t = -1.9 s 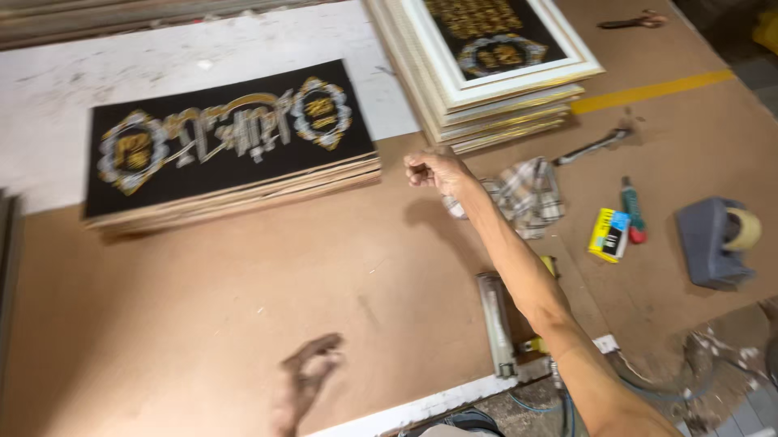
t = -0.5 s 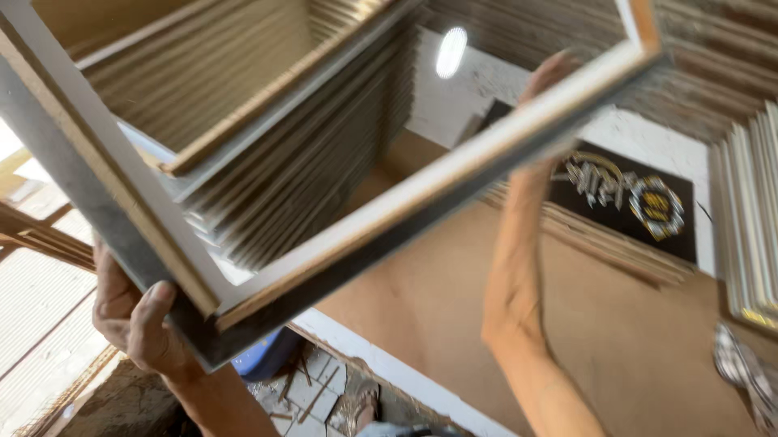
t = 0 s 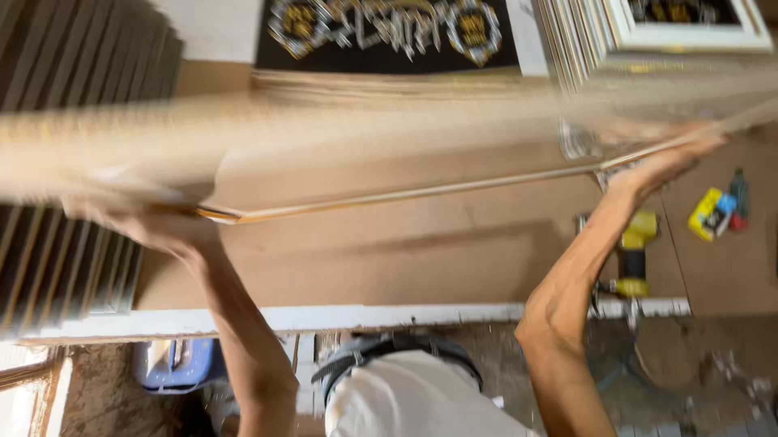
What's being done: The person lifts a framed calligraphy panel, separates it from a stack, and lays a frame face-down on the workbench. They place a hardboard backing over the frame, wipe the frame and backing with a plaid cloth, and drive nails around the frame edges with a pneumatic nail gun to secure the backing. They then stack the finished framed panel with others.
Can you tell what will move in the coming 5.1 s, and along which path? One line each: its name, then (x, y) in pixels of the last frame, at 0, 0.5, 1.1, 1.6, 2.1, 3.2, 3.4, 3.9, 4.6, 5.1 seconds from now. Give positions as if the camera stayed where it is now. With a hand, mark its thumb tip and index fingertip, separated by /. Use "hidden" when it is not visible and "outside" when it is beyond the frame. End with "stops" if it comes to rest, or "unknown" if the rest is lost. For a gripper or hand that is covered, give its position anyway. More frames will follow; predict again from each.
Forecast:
white and gold picture frame: (389, 152) (379, 206) (377, 216) (376, 166) (404, 215) (387, 226) (382, 226) (386, 213) (384, 219) (380, 221)
plaid cloth: (590, 146) (590, 146) (590, 146) (590, 146) (590, 146) (595, 155) (498, 191) (373, 222) (385, 213) (441, 218)
left hand: (108, 174)/(125, 169) (261, 172)/(251, 191) (276, 190)/(249, 192) (267, 151)/(255, 147) (209, 246)/(196, 233) (277, 216)/(272, 210) (285, 205)/(272, 201) (281, 189)/(276, 181) (287, 189)/(281, 181) (286, 198)/(280, 187)
right hand: (716, 134)/(683, 120) (506, 189)/(517, 196) (508, 209)/(520, 205) unknown

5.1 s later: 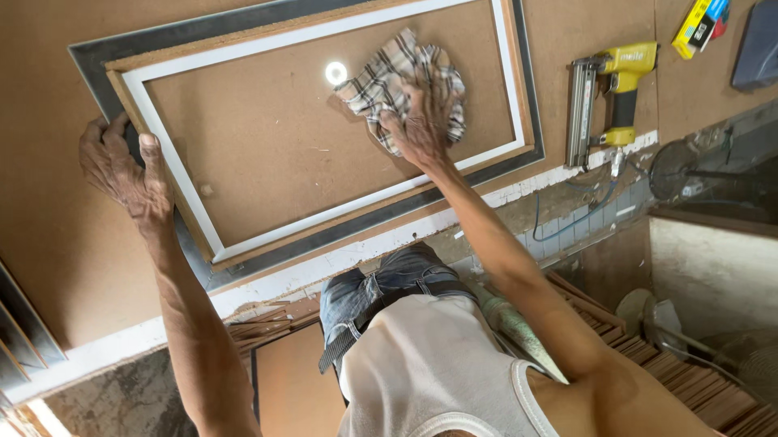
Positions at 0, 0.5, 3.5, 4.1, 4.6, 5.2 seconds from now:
white and gold picture frame: (322, 124) (335, 116) (333, 118) (332, 109) (380, 112) (362, 100)
plaid cloth: (404, 95) (461, 115) (368, 143) (454, 86) (537, 14) outside
left hand: (150, 129)/(126, 105) (145, 149)/(133, 132) (154, 149)/(123, 124) (149, 164)/(137, 133) (151, 114)/(102, 98) outside
right hand: (372, 104)/(397, 76) (413, 135)/(459, 107) (372, 202)/(345, 130) (421, 124)/(456, 70) (548, 31)/(553, 10) outside

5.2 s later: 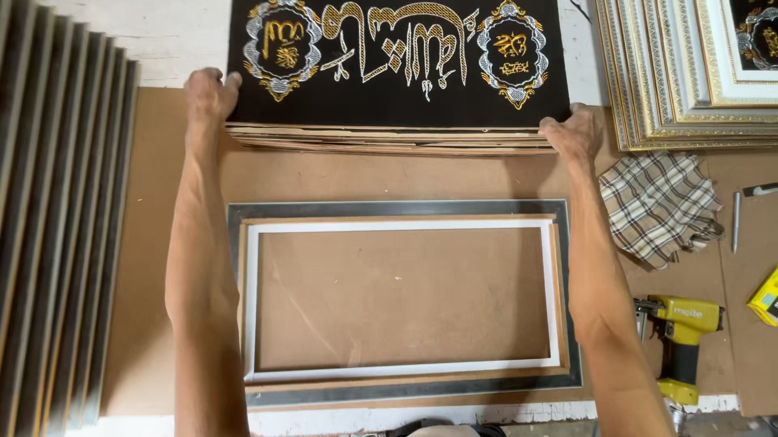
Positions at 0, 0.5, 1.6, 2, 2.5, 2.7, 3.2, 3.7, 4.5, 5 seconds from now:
white and gold picture frame: (401, 300) (401, 300) (401, 300) (394, 284) (393, 290) (392, 295) (382, 288) (390, 288) stops
black calligraphy panel with hardboard back: (396, 49) (389, 44) (406, 298) (401, 274) (387, 282) (388, 289) (380, 285) (390, 289) stops
yellow pneumatic nail gun: (678, 340) (678, 340) (678, 340) (678, 340) (678, 340) (678, 340) (678, 340) (663, 326) (634, 400) (615, 399)
left hand: (243, 63)/(222, 71) (218, 27)/(202, 47) (259, 310)/(238, 285) (264, 279)/(241, 258) (276, 352)/(235, 309) (271, 386)/(232, 339) (271, 380)/(238, 332) (474, 250)/(448, 209) unknown
right hand: (543, 126)/(561, 112) (555, 122)/(563, 126) (565, 333)/(578, 302) (548, 321)/(570, 289) (552, 358)/(575, 319) (545, 375)/(571, 331) (543, 366)/(567, 327) (649, 346)/(668, 343) (657, 436)/(644, 394) (639, 436)/(620, 383)

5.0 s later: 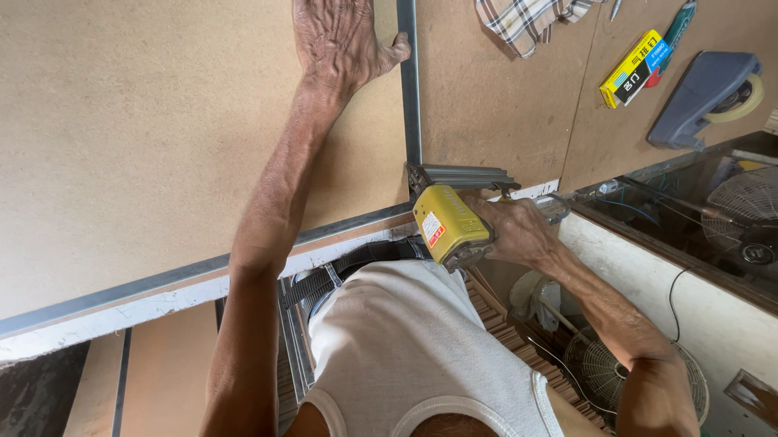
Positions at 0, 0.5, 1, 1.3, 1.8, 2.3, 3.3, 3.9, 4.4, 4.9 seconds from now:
yellow pneumatic nail gun: (456, 218) (456, 212) (459, 103) (457, 104) (479, 74) (413, 22) (181, 15) outside outside outside
right hand: (474, 242)/(465, 197) (476, 235)/(474, 191) (479, 134)/(479, 94) (481, 137)/(478, 93) (474, 127)/(467, 92) (418, 55)/(410, 22) (264, 77)/(253, 33) (58, 91)/(48, 43) outside outside

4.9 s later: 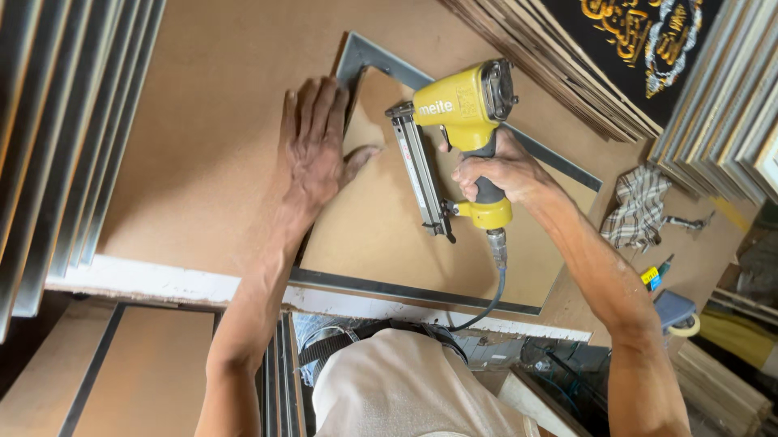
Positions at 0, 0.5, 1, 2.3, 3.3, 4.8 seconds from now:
yellow pneumatic nail gun: (459, 134) (427, 122) (390, 203) (423, 308) (473, 338) (550, 358)
left hand: (379, 154)/(347, 96) (362, 166)/(346, 125) (336, 222)/(318, 189) (324, 239)/(339, 220) (381, 268)/(386, 236) (471, 295)/(496, 278)
right hand: (458, 173)/(444, 147) (441, 159)/(426, 134) (420, 234)/(398, 206) (421, 322)/(408, 292) (455, 355)/(455, 321) (524, 377)/(521, 351)

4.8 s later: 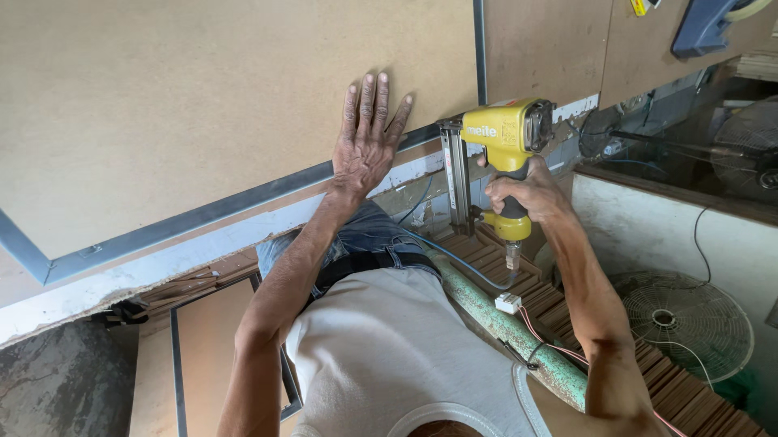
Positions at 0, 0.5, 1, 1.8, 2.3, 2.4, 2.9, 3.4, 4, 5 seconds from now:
white and gold picture frame: (225, 73) (225, 73) (225, 73) (279, 0) outside outside outside hidden outside hidden
black calligraphy panel with hardboard back: (225, 73) (225, 73) (225, 73) (277, 14) outside outside outside hidden outside hidden
yellow pneumatic nail gun: (501, 155) (507, 142) (554, 47) (597, 6) (597, 6) (597, 6) (597, 6) (597, 6) (597, 6) hidden
left hand: (391, 134)/(406, 94) (385, 132)/(405, 96) (255, 95)/(191, 50) outside (134, 119)/(158, 106) (172, 41)/(197, 40) outside unknown
right hand: (492, 192)/(482, 163) (497, 181)/(488, 155) (544, 65)/(538, 48) (582, 9)/outside (556, 65)/(553, 65) (539, 77)/(540, 83) outside outside outside unknown

